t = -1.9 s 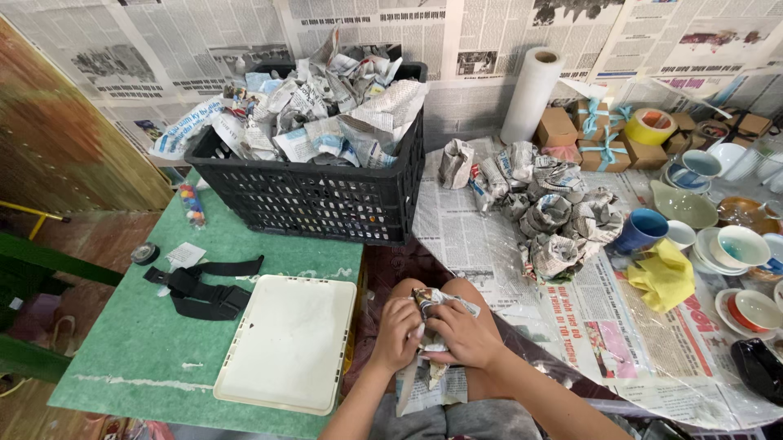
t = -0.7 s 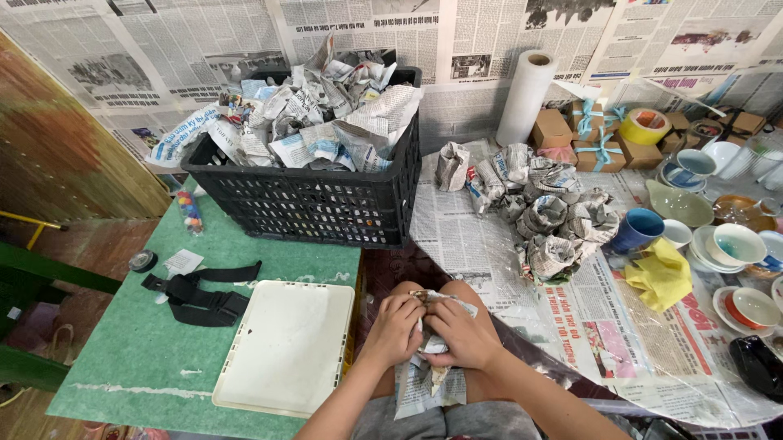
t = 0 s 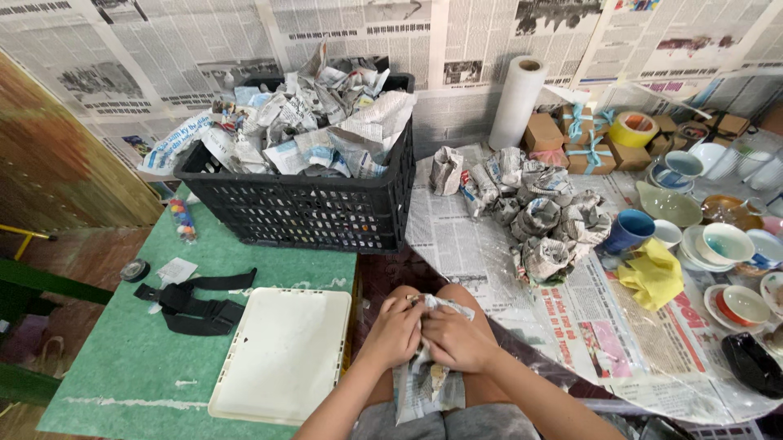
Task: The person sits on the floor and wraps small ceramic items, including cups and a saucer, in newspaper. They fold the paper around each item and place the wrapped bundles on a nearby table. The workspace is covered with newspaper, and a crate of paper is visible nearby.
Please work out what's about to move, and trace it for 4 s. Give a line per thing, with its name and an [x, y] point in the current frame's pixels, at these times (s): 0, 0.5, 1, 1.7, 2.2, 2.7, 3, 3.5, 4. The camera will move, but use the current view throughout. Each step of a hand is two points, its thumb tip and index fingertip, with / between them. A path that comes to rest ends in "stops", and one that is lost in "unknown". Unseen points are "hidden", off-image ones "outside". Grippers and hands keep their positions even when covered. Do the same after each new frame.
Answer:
newspaper wrapping sheet: [429, 369] [436, 360] [446, 342] [438, 345] [441, 349] [438, 350] [435, 355] [438, 352] [433, 357]
left hand: [418, 325]/[426, 308] [422, 324]/[422, 295] [427, 325]/[421, 295] [429, 329]/[426, 306] [439, 331]/[430, 324] [430, 322]/[425, 317] [430, 312]/[426, 316] [439, 324]/[428, 305] [437, 326]/[428, 306]
right hand: [428, 345]/[428, 340] [432, 334]/[435, 311] [486, 307]/[482, 286] [461, 322]/[464, 305] [486, 311]/[476, 295] [461, 332]/[461, 338] [448, 320]/[442, 321] [459, 337]/[474, 314] [445, 319]/[445, 294]

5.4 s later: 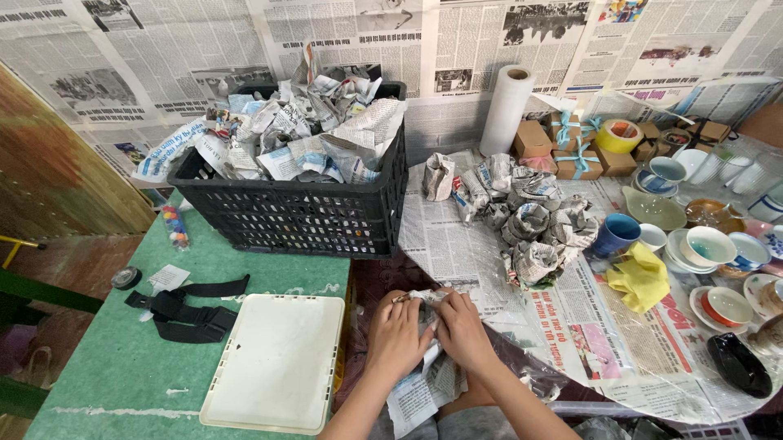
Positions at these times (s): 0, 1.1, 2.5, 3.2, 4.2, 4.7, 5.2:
newspaper wrapping sheet: [427, 364] [417, 365] [421, 340] [422, 337] [423, 322] [421, 318] [417, 318]
left hand: [432, 329]/[414, 299] [404, 327]/[412, 318] [411, 361]/[414, 353] [408, 336]/[402, 327] [413, 332]/[407, 306] [406, 335]/[414, 320] [411, 341]/[409, 326]
right hand: [440, 323]/[435, 304] [446, 337]/[441, 320] [439, 355]/[426, 340] [462, 403]/[427, 339] [431, 349]/[430, 340] [427, 353]/[427, 340] [425, 347]/[420, 322]

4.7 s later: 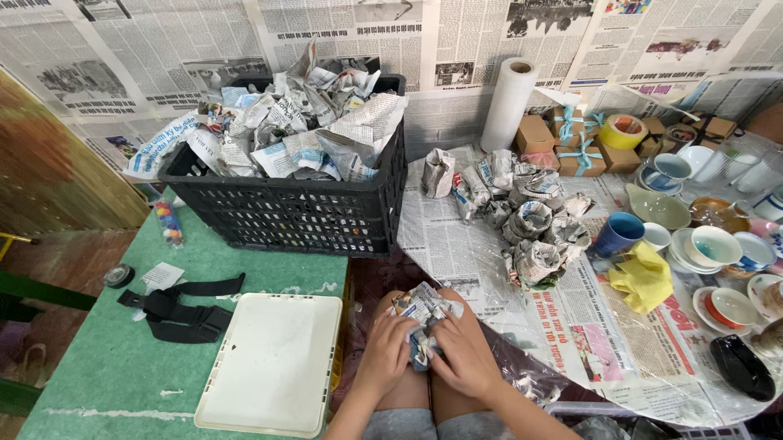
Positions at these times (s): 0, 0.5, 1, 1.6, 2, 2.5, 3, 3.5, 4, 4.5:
newspaper wrapping sheet: [423, 319] [420, 318] [422, 323] [425, 329] [425, 328] [424, 328] [421, 329] [427, 326] [425, 336] [428, 337]
left hand: [408, 335]/[416, 320] [413, 342]/[411, 326] [415, 290]/[413, 270] [421, 312]/[426, 301] [418, 315]/[420, 306] [413, 312]/[413, 295] [414, 312]/[416, 296] [413, 314]/[410, 292] [388, 315]/[395, 299] [375, 313]/[385, 298]
right hand: [430, 355]/[429, 342] [427, 348]/[423, 323] [429, 352]/[426, 340] [428, 353]/[424, 339] [425, 352]/[423, 336] [423, 334]/[462, 295] [429, 319]/[436, 293] [430, 309]/[427, 288] [442, 312]/[446, 286] [470, 316]/[466, 295]

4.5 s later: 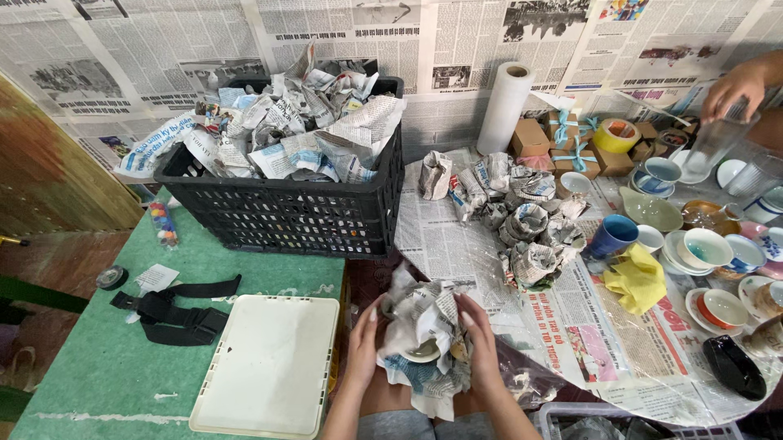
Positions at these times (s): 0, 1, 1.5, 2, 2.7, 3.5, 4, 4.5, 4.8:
newspaper wrapping sheet: [425, 340] [426, 360] [429, 362] [430, 357] [428, 365] [427, 362] [431, 353] [423, 356] [417, 354]
left hand: [372, 315]/[381, 300] [403, 315]/[402, 289] [403, 314]/[403, 296] [405, 316]/[410, 296] [407, 325]/[409, 294] [409, 312]/[413, 295] [401, 335]/[377, 298] [403, 338]/[364, 296] [361, 319]/[356, 312]
right hand: [467, 319]/[463, 298] [444, 320]/[438, 317] [439, 327]/[447, 296] [432, 306]/[446, 277] [423, 315]/[425, 304] [428, 328]/[435, 293] [464, 333]/[467, 307] [450, 349]/[458, 333] [472, 335]/[477, 314]

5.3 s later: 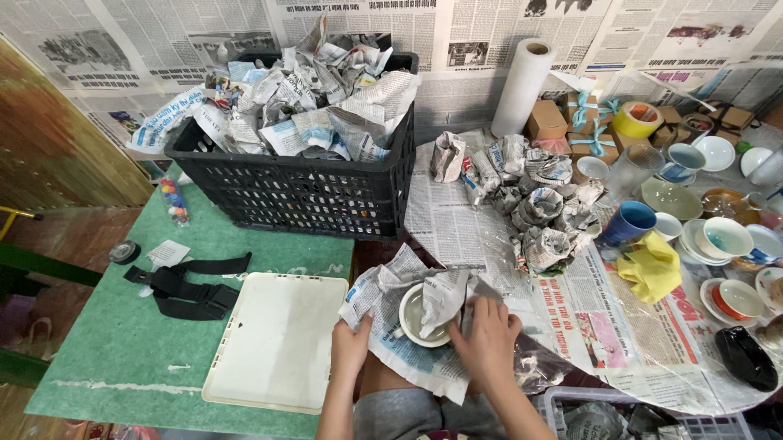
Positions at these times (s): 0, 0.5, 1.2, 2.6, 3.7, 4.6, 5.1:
newspaper wrapping sheet: [418, 332] [413, 329] [415, 331] [435, 333] [445, 343] [436, 349] [436, 353]
white ceramic cup: [427, 315] [434, 318] [427, 319] [428, 335] [431, 335] [424, 331] [422, 333]
left hand: [370, 314]/[366, 310] [365, 322]/[367, 328] [373, 332]/[367, 330] [365, 282]/[365, 272] [423, 303]/[423, 281] [411, 301]/[412, 280] [397, 303]/[399, 273]
right hand: [451, 323]/[472, 306] [461, 318]/[469, 320] [451, 316]/[461, 316] [444, 339]/[431, 316] [463, 307]/[474, 284] [457, 284]/[435, 288] [419, 291]/[414, 279]

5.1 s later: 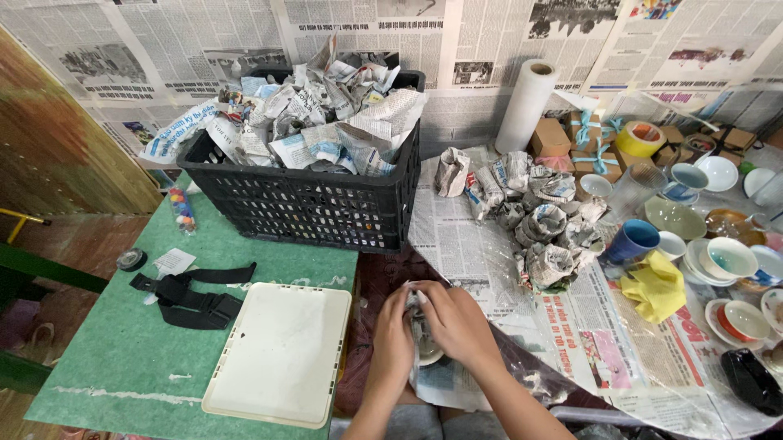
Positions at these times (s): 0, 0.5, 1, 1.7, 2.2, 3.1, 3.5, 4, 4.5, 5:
newspaper wrapping sheet: [440, 367] [431, 345] [441, 344] [436, 337] [451, 345] [446, 347] [438, 343] [439, 329] [430, 327] [415, 324]
white ceramic cup: [427, 346] [417, 334] [435, 336] [435, 337] [434, 338] [432, 341] [430, 336] [425, 330] [421, 327] hidden
left hand: [402, 314]/[404, 285] [388, 312]/[392, 287] [423, 294]/[422, 279] [419, 305]/[424, 292] [418, 312]/[427, 301] [414, 316]/[425, 296] [402, 313]/[412, 295] [399, 312]/[409, 289] [392, 313]/[409, 293] [394, 315]/[402, 287]
right hand: [425, 303]/[419, 291] [414, 300]/[413, 292] [423, 313]/[425, 283] [423, 342]/[437, 300] [460, 298]/[448, 296] [437, 320]/[436, 302] [432, 312]/[427, 302] [440, 281]/[436, 265] [460, 315]/[447, 307] [425, 317]/[412, 298]

